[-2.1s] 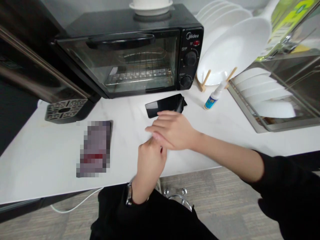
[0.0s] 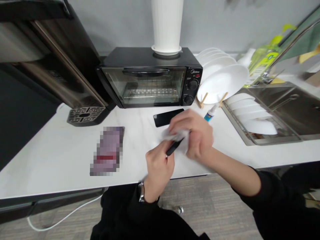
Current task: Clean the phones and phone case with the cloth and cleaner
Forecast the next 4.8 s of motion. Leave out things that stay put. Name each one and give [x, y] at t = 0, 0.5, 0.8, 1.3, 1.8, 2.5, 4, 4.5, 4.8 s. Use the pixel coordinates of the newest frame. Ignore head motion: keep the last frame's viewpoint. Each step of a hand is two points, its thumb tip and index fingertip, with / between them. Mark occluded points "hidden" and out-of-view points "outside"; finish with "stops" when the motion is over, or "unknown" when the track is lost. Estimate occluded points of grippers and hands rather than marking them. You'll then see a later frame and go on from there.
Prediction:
translucent phone case with black rim: [178, 143] [173, 140] [170, 138] [170, 144] [177, 151] [173, 144] stops
light gray cleaning cloth: [180, 138] [172, 148] [181, 141] [194, 134] [180, 145] [173, 140] [169, 145] [171, 142] [176, 136]
left hand: [167, 145]/[172, 148] [165, 148]/[170, 158] [164, 144]/[168, 145] [161, 132]/[160, 126] [164, 141]/[169, 136] [171, 164]/[160, 136] stops
right hand: [188, 133]/[169, 133] [173, 152]/[160, 145] [174, 141]/[160, 134] [198, 129]/[200, 140] [179, 143]/[182, 141] [171, 157]/[164, 139] [171, 170]/[161, 145] [175, 170]/[169, 136] [173, 165]/[170, 132]

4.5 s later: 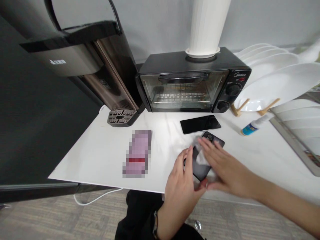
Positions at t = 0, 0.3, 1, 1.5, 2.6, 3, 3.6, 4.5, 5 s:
light gray cleaning cloth: [203, 153] [210, 147] [204, 162] [206, 163] [213, 152] [223, 147] [204, 157] [199, 166] [200, 167]
left hand: [202, 180]/[191, 147] [200, 178]/[191, 147] [200, 177]/[192, 147] [199, 178]/[190, 146] [199, 176]/[190, 147] [200, 177]/[193, 147] [199, 177]/[192, 147] [199, 178]/[192, 148] [194, 178]/[193, 148]
right hand: [206, 186]/[202, 146] [204, 180]/[203, 142] [204, 193]/[204, 148] [203, 200]/[196, 156] [206, 184]/[204, 150] [209, 175]/[215, 143] [200, 184]/[195, 151] [200, 202]/[204, 155] [203, 196]/[190, 173]

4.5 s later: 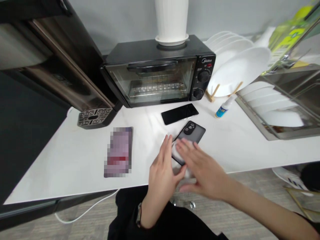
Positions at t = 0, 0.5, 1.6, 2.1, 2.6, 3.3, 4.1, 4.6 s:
translucent phone case with black rim: [188, 142] [193, 141] [200, 148] stops
black smartphone with gray back: [179, 113] [179, 113] hidden [181, 113] [187, 133] [183, 147] [187, 148] [185, 146]
light gray cleaning cloth: [182, 152] [183, 153] [188, 115] [197, 106] [203, 101] [183, 128] [184, 137] [185, 134]
right hand: [185, 184]/[185, 141] [187, 177]/[174, 160] [195, 110]/[185, 111] [205, 102]/[196, 103] [208, 101]/[206, 93] [190, 127]/[181, 126] [184, 168]/[179, 142] [187, 158]/[181, 137]

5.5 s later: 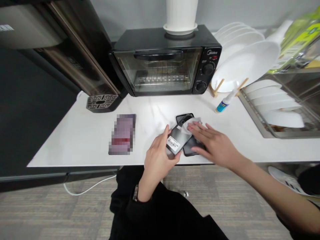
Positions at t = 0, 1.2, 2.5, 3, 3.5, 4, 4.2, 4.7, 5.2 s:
light gray cleaning cloth: [191, 125] [190, 121] [176, 141] [177, 139] [177, 139] [180, 139] [183, 134] [182, 132] [180, 143]
left hand: [177, 152]/[169, 125] [179, 151]/[162, 123] [174, 153]/[164, 124] stops
right hand: [189, 151]/[186, 129] [187, 140]/[187, 118] [171, 175]/[167, 143] [172, 173]/[167, 142] [174, 175]/[168, 142] [176, 164]/[170, 135] [178, 165]/[173, 131] [179, 162]/[173, 132] [183, 167]/[174, 134]

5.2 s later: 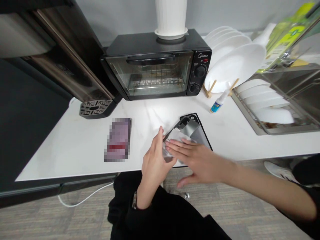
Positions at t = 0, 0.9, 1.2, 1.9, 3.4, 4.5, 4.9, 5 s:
black smartphone with gray back: [181, 135] [181, 135] [181, 135] [177, 132] [173, 132] stops
light gray cleaning cloth: [177, 145] [173, 144] [173, 143] [173, 137] [175, 126] [177, 123] [170, 140] [176, 123]
left hand: [174, 154]/[162, 126] [172, 154]/[162, 126] [173, 154]/[162, 126] [172, 150]/[162, 127] [173, 147]/[159, 127] stops
right hand: [181, 169]/[171, 136] [176, 173]/[168, 135] [174, 171]/[167, 133] [172, 159]/[166, 128] [175, 156]/[169, 124] [173, 156]/[166, 125] [175, 161]/[165, 130] [176, 155]/[169, 124]

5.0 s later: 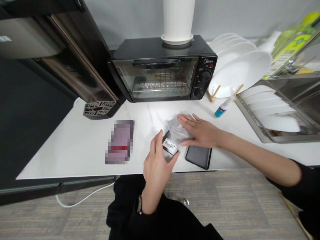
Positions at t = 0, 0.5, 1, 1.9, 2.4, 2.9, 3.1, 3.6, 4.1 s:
black smartphone with gray back: [176, 138] [176, 136] [174, 135] [171, 132] stops
light gray cleaning cloth: [179, 128] [179, 135] [166, 127] [169, 128] [159, 143] [157, 156] [179, 123] [178, 125] [170, 132]
left hand: [176, 152]/[162, 131] [175, 153]/[162, 131] [175, 150]/[161, 135] [166, 146]/[155, 133] [164, 148]/[164, 153] unknown
right hand: [178, 161]/[173, 129] [185, 165]/[176, 132] [173, 136]/[164, 126] [175, 133]/[164, 128] [169, 147]/[157, 134] [169, 162]/[156, 137] [173, 134]/[173, 112] [172, 139]/[169, 114] [170, 145]/[166, 122]

